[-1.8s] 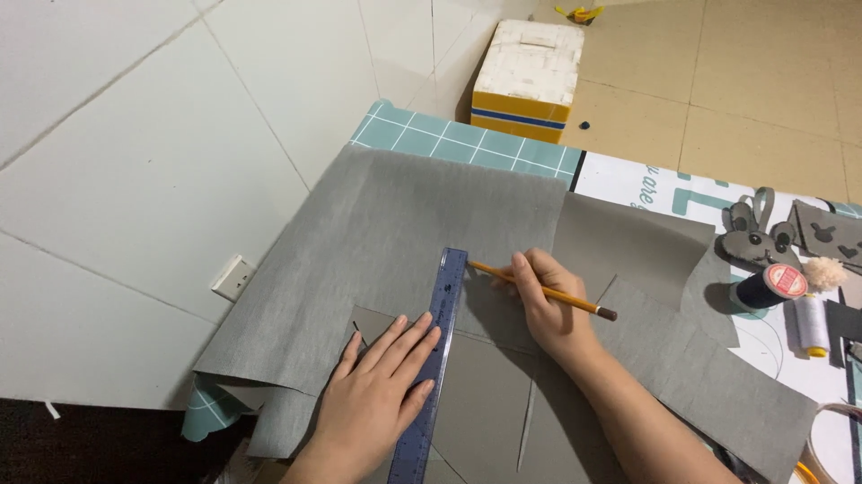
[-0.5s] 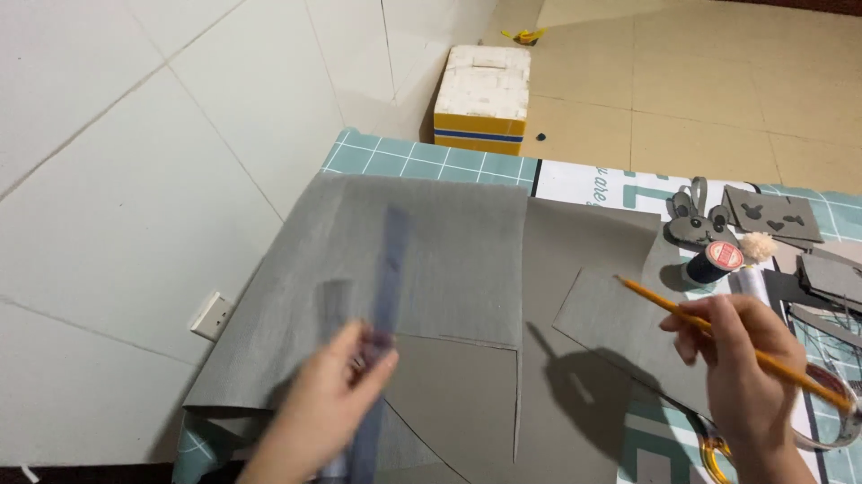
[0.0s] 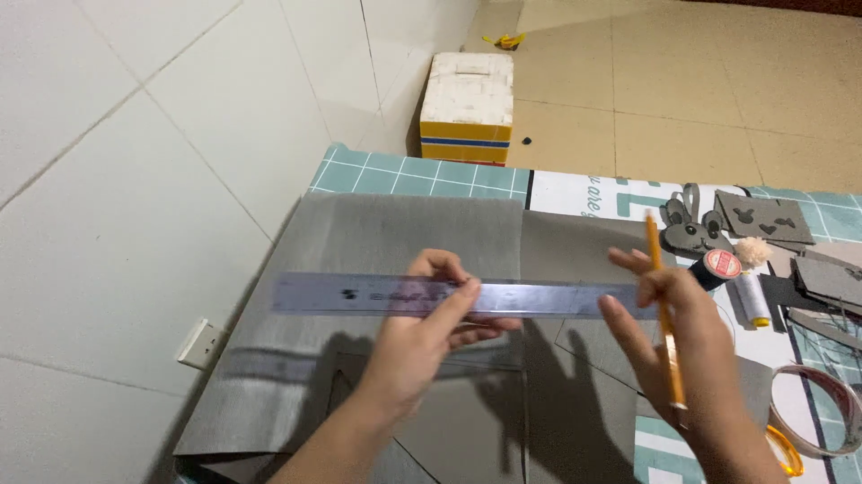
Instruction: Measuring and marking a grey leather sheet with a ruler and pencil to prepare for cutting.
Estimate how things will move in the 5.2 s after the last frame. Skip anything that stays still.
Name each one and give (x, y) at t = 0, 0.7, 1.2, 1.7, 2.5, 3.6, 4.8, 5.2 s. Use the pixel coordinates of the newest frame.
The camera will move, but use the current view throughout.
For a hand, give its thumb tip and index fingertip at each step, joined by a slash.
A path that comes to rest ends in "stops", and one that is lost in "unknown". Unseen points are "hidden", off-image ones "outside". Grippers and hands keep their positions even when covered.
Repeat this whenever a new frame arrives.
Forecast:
blue transparent ruler: (469, 297) (550, 298) stops
orange pencil: (665, 316) (660, 297) (669, 294) (657, 292) (658, 294) (656, 300) stops
left hand: (477, 288)/(465, 280) (532, 444)/(546, 408) (452, 338)/(441, 295) (452, 336)/(444, 296) (455, 337)/(448, 295) (455, 337)/(450, 294) (460, 339)/(465, 298) (462, 338)/(465, 297)
right hand: (607, 303)/(644, 308) (616, 285)/(655, 294) (618, 290)/(656, 293) (605, 303)/(640, 291) (608, 300)/(644, 291) (608, 306)/(640, 299) stops

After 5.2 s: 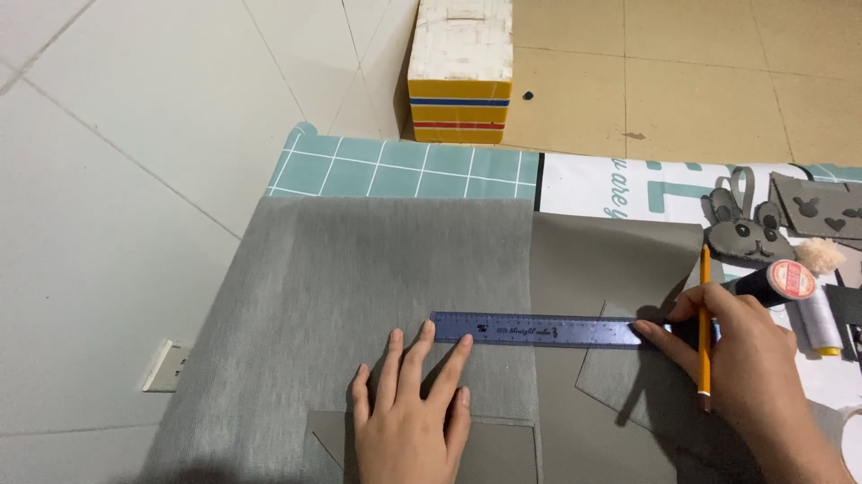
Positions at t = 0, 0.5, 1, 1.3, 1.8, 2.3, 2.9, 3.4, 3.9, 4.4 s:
blue transparent ruler: (574, 331) (574, 332) (574, 332) (574, 331) (575, 330) (595, 336) stops
orange pencil: (704, 327) (705, 326) (706, 325) (705, 325) (704, 324) (699, 328) (534, 295) (537, 292) (564, 287) (605, 286)
right hand: (643, 331)/(681, 324) (641, 331)/(682, 328) (641, 330)/(682, 327) (641, 331)/(681, 326) (641, 329)/(680, 326) (728, 278)/(611, 288) (470, 282)/(489, 312) (468, 287)/(492, 314) (496, 287)/(518, 311) (536, 283)/(558, 308)

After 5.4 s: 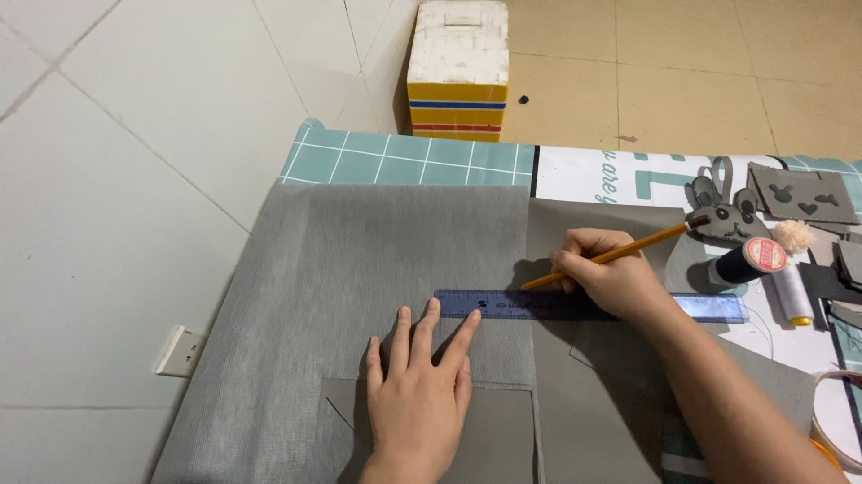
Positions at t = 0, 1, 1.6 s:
blue transparent ruler: (590, 307) (590, 309) (549, 335)
orange pencil: (612, 254) (606, 246) (677, 365)
left hand: (463, 363)/(475, 313) (464, 364)/(474, 316) (440, 382)/(451, 344)
right hand: (551, 254)/(576, 277) (547, 236)/(565, 265) (609, 355)/(635, 344)

